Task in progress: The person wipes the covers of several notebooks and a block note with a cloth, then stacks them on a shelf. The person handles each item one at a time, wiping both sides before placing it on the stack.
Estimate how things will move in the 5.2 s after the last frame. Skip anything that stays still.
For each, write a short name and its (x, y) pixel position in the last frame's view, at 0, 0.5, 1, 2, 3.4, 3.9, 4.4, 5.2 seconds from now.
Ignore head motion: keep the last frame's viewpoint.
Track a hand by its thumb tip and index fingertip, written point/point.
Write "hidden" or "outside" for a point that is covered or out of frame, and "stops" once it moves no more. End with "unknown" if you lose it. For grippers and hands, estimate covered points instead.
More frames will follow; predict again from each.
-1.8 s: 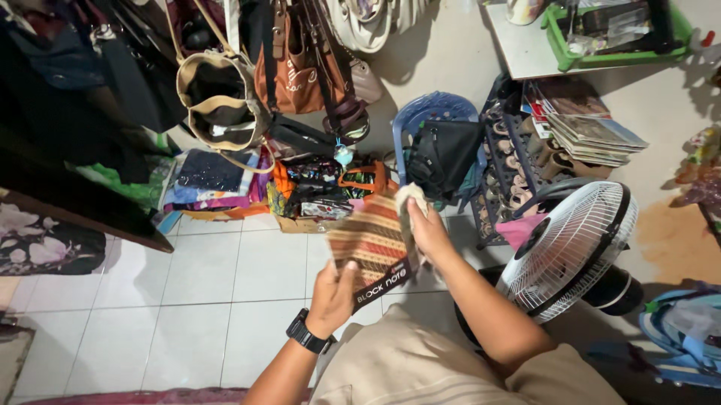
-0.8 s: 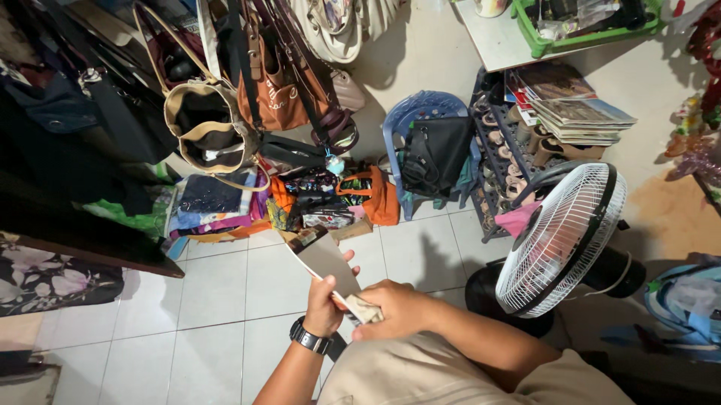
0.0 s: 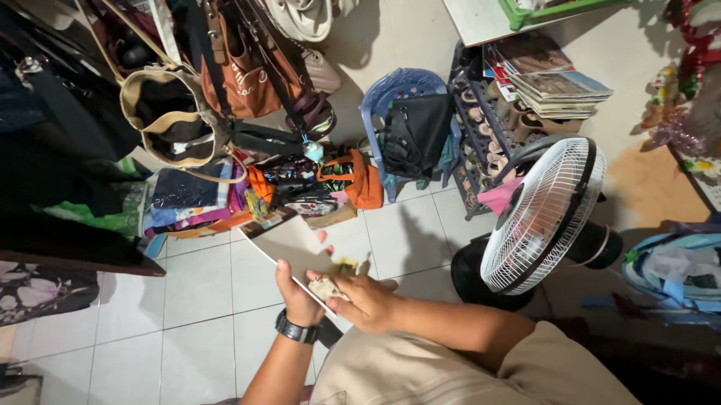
striped batik block note: (292, 254) (330, 263) (319, 244) (311, 202) (383, 247) (400, 251) (387, 236) (359, 239)
beige wiping cloth: (330, 286) (342, 240) (360, 283) (357, 243) (415, 264) (561, 218) (542, 226) (524, 211)
left hand: (279, 261)/(308, 237) (330, 259)/(347, 236) (298, 238)/(255, 223) (302, 227)/(313, 209) (370, 233)/(372, 215) (379, 221)/(390, 213) (367, 206)/(374, 199) (344, 214)/(345, 199)
right hand: (331, 300)/(314, 275) (339, 253)/(333, 235) (347, 277)/(336, 264) (351, 270)/(330, 252) (427, 251)/(411, 229) (687, 205)/(671, 189) (625, 224)/(625, 212) (387, 227)/(390, 210)

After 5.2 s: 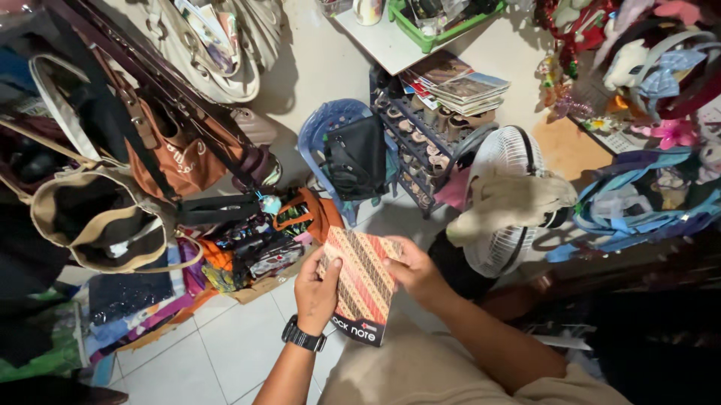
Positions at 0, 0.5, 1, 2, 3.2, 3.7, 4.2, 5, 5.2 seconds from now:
striped batik block note: (360, 282) (352, 238) (298, 268) (313, 183) outside outside outside outside outside
left hand: (337, 263)/(331, 247) (293, 289)/(306, 284) (284, 296)/(284, 283) (267, 198)/(273, 193) (295, 137)/(304, 138) (275, 102)/(283, 101) (281, 101)/(288, 101) stops
right hand: (384, 261)/(380, 243) (393, 228)/(392, 215) (351, 255)/(348, 244) (351, 171)/(342, 157) outside outside outside outside outside

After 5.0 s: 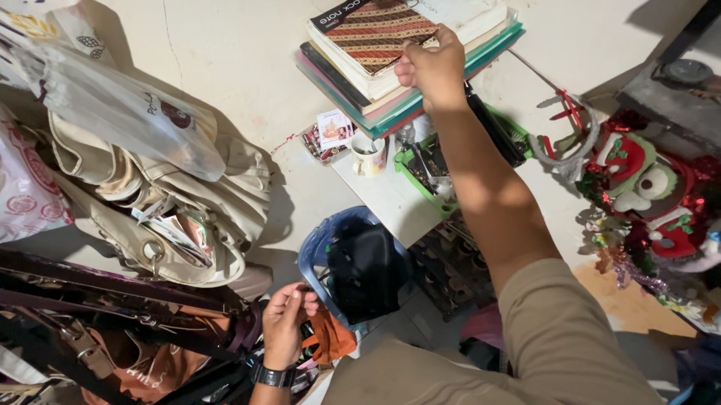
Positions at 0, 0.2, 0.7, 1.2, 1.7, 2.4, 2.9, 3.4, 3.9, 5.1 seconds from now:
striped batik block note: (375, 32) (375, 33) (377, 63) (377, 63) (377, 63) (377, 63) (377, 63) (377, 63) hidden hidden
beige wiping cloth: (626, 402) (626, 402) (626, 402) (626, 402) (626, 402) (626, 402) (626, 402) (626, 402) (626, 402) (558, 393)
purple-orange patterned notebook with white back: hidden hidden hidden hidden hidden hidden hidden (354, 294) (337, 313) outside
left hand: (296, 293)/(304, 286) (295, 292)/(303, 287) (299, 296)/(306, 288) (312, 290)/(319, 283) (310, 295)/(317, 289) (308, 301)/(314, 294) (307, 307)/(312, 300) (305, 312)/(307, 303) (309, 336)/(314, 320) outside
right hand: (408, 44)/(435, 27) (407, 48)/(440, 27) (386, 149)/(385, 152) (389, 295)/(387, 287) (429, 206)/(433, 197) (434, 215)/(440, 207) (425, 225)/(424, 211) (369, 281)/(366, 276) (379, 297)/(373, 296) outside/(604, 369)

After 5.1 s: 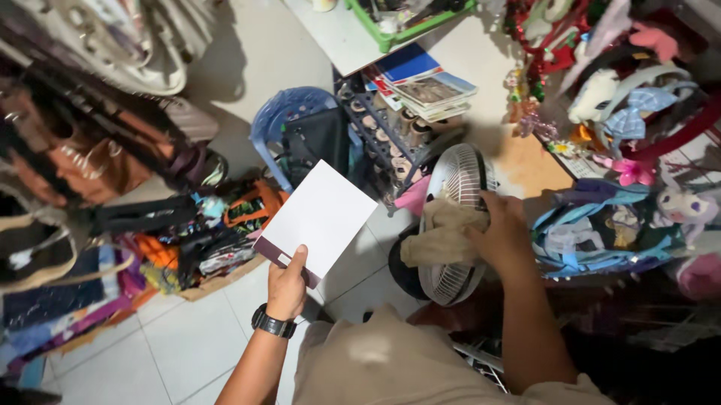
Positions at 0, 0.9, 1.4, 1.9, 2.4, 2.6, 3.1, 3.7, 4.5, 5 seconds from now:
beige wiping cloth: (448, 234) (365, 209) (130, 298) (157, 287) (221, 285) (232, 272) (299, 281) (277, 212) (155, 261) (126, 283)
purple-orange patterned notebook with white back: (317, 222) (216, 241) (146, 257) (108, 322) (112, 294) (155, 284) (221, 285) (231, 288) (191, 320) (152, 339)
left hand: (303, 248)/(304, 236) (203, 268)/(210, 256) (126, 314)/(103, 283) (125, 329)/(140, 308) (110, 328)/(106, 302) (161, 321)/(155, 293) (191, 316)/(157, 282) (243, 304)/(245, 285) (197, 338)/(198, 310) (156, 356)/(147, 325)
right hand: (466, 231)/(482, 193) (346, 239)/(354, 235) (121, 331)/(93, 303) (152, 323)/(139, 288) (194, 278)/(200, 235) (204, 279)/(192, 244) (261, 267)/(252, 265) (289, 175)/(244, 178) (165, 303)/(137, 266) (138, 314)/(98, 294)

